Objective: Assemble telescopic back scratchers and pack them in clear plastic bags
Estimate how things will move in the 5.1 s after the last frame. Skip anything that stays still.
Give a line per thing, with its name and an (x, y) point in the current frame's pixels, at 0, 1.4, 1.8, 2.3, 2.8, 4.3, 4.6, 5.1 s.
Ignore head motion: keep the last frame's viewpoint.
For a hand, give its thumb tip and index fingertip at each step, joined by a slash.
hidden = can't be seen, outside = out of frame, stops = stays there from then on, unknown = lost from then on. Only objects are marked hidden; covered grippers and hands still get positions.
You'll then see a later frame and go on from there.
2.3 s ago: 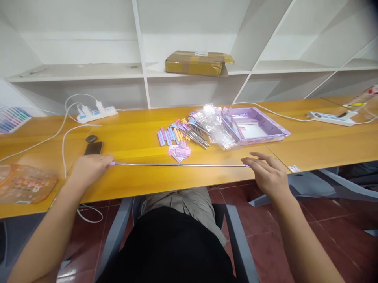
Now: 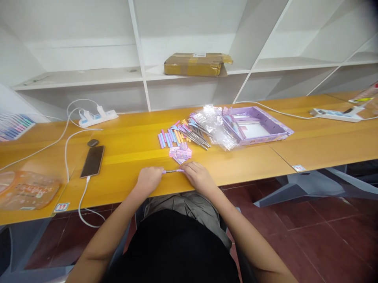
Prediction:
purple telescopic back scratcher: (171, 171) (189, 176) (186, 167) (172, 147) (160, 134) hidden (174, 140) (179, 145)
clear plastic bag: hidden hidden hidden hidden hidden (201, 125) (177, 145) (179, 137)
left hand: (162, 171)/(160, 174) (121, 177)/(120, 183) (137, 172)/(137, 177) (166, 155)/(162, 160) (158, 140)/(159, 143) unknown
right hand: (182, 171)/(179, 169) (263, 173)/(259, 167) (235, 165)/(228, 162) (195, 140)/(192, 139) (214, 129)/(222, 125) (197, 126)/(201, 128) (179, 139)/(181, 137) (173, 146)/(175, 145)

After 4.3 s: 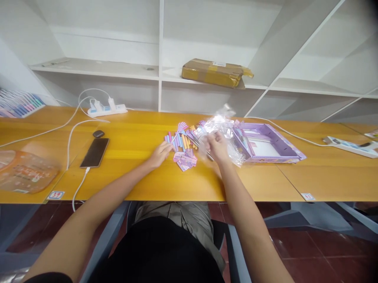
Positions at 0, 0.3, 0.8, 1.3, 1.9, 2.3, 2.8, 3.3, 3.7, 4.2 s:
purple telescopic back scratcher: hidden (181, 145) (186, 151) (201, 140) (185, 156) (185, 156) (184, 154) (172, 146) (166, 142) (166, 142)
clear plastic bag: (213, 134) (184, 150) (187, 143) (152, 126) (150, 132) (148, 127) (158, 128) (151, 132) (150, 133) (147, 132)
right hand: (208, 134)/(211, 136) (188, 144)/(189, 143) (179, 150)/(181, 150) (201, 136)/(202, 135) (183, 154)/(183, 153) (183, 153)/(182, 153) (183, 154)/(182, 152) (184, 151)/(182, 149) (184, 154)/(184, 152) (182, 154)/(182, 150)

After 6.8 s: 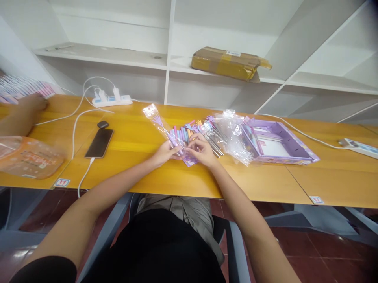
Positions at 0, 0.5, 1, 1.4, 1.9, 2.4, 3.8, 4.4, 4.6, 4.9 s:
purple telescopic back scratcher: (167, 135) (168, 136) (168, 136) (168, 135) (173, 135) (185, 145) (168, 177) (171, 190) stops
clear plastic bag: (164, 130) (164, 133) (164, 131) (164, 131) (170, 131) (185, 142) (168, 175) (171, 190) stops
pink label card: hidden hidden hidden hidden hidden hidden (191, 154) (187, 148) stops
left hand: (185, 147)/(181, 145) (185, 149)/(182, 147) (187, 150)/(184, 148) (188, 155)/(183, 149) (186, 153)/(184, 147) (187, 164)/(189, 148) (173, 132)/(171, 142) (182, 144)/(184, 150) (183, 146)/(184, 152) (184, 147)/(185, 152)
right hand: (185, 149)/(188, 149) (186, 150)/(186, 149) (183, 152)/(189, 151) (185, 149)/(190, 141) (187, 145)/(189, 144) (187, 147)/(187, 149) (190, 157)/(194, 152) (189, 148)/(193, 146) (189, 146)/(193, 143) (187, 148)/(190, 143)

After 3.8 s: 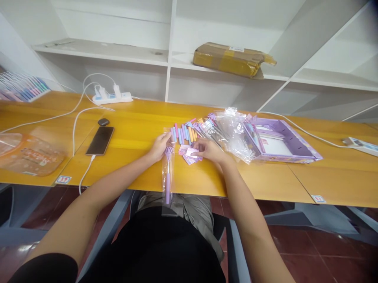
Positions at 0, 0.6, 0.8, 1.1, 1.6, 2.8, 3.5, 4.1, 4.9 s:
purple telescopic back scratcher: (168, 175) (172, 188) (172, 189) (172, 190) (174, 194) (179, 195) stops
clear plastic bag: (168, 173) (172, 188) (172, 188) (172, 188) (174, 191) (179, 192) stops
pink label card: (192, 152) (188, 145) (187, 146) (186, 145) (184, 147) (184, 151) (181, 154) (182, 155) (183, 151)
left hand: (174, 130)/(171, 140) (183, 142)/(184, 148) (183, 143)/(185, 150) (185, 145)/(186, 150) (187, 153)/(186, 154) (185, 146)/(189, 152) (183, 146)/(185, 149) (183, 143)/(186, 148) (187, 157)/(186, 156)
right hand: (190, 155)/(195, 150) (190, 146)/(194, 144) (190, 144)/(194, 141) (188, 146)/(191, 141) (187, 148)/(186, 143) (187, 148)/(184, 145) (187, 149)/(181, 149) (185, 148)/(183, 143) (186, 146)/(186, 146)

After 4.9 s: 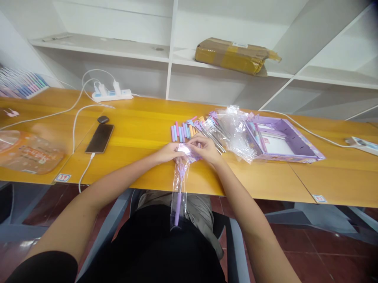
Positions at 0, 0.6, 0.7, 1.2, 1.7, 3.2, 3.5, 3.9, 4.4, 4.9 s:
purple telescopic back scratcher: (180, 191) (180, 192) (180, 193) (179, 203) (178, 199) (176, 143) (175, 144) (173, 144) (168, 143) (214, 125)
clear plastic bag: (180, 189) (180, 189) (180, 189) (179, 189) (177, 190) (173, 140) (172, 141) (171, 141) (167, 140) (211, 120)
pink label card: (184, 149) (182, 148) (182, 148) (184, 147) (186, 153) (158, 123) (159, 125) (164, 123) (156, 120) (194, 100)
left hand: (188, 155)/(187, 154) (188, 152)/(186, 151) (187, 150)/(185, 151) (187, 148)/(184, 151) (184, 176)/(188, 171) (171, 129)/(168, 131) (170, 130)/(168, 131) (172, 131)/(170, 133) (169, 130)/(166, 131) (174, 130)/(175, 133)
right hand: (187, 145)/(187, 145) (185, 147)/(182, 143) (185, 148)/(183, 141) (183, 152)/(181, 146) (186, 160)/(184, 153) (193, 162)/(186, 141) (190, 157)/(191, 153) (190, 153)/(190, 152) (184, 149)/(181, 143) (219, 136)/(222, 131)

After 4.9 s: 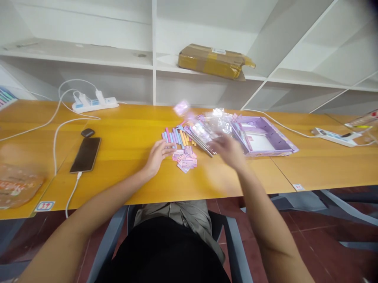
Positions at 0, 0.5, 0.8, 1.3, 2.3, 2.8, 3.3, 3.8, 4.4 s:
blue handle grip: hidden hidden (166, 142) (166, 142) (166, 145) (163, 145) (172, 146) (171, 145) (173, 150)
metal rod with blue claw: hidden hidden hidden hidden (188, 132) (190, 130) (210, 134) (206, 139) (205, 142)
left hand: (166, 139)/(166, 142) (169, 147)/(169, 146) (157, 142)/(160, 142) (164, 146)/(166, 144) (169, 154)/(168, 144) (161, 148)/(163, 147) (164, 144)/(166, 144) (166, 143)/(167, 145) (171, 148)/(173, 150)
right hand: (210, 141)/(212, 136) (258, 124)/(260, 128) (234, 122)/(229, 121) (194, 141)/(197, 141) (193, 140)/(195, 140) (193, 139)/(195, 140) (201, 131)/(201, 137) (197, 133)/(196, 139) (196, 139)/(197, 141)

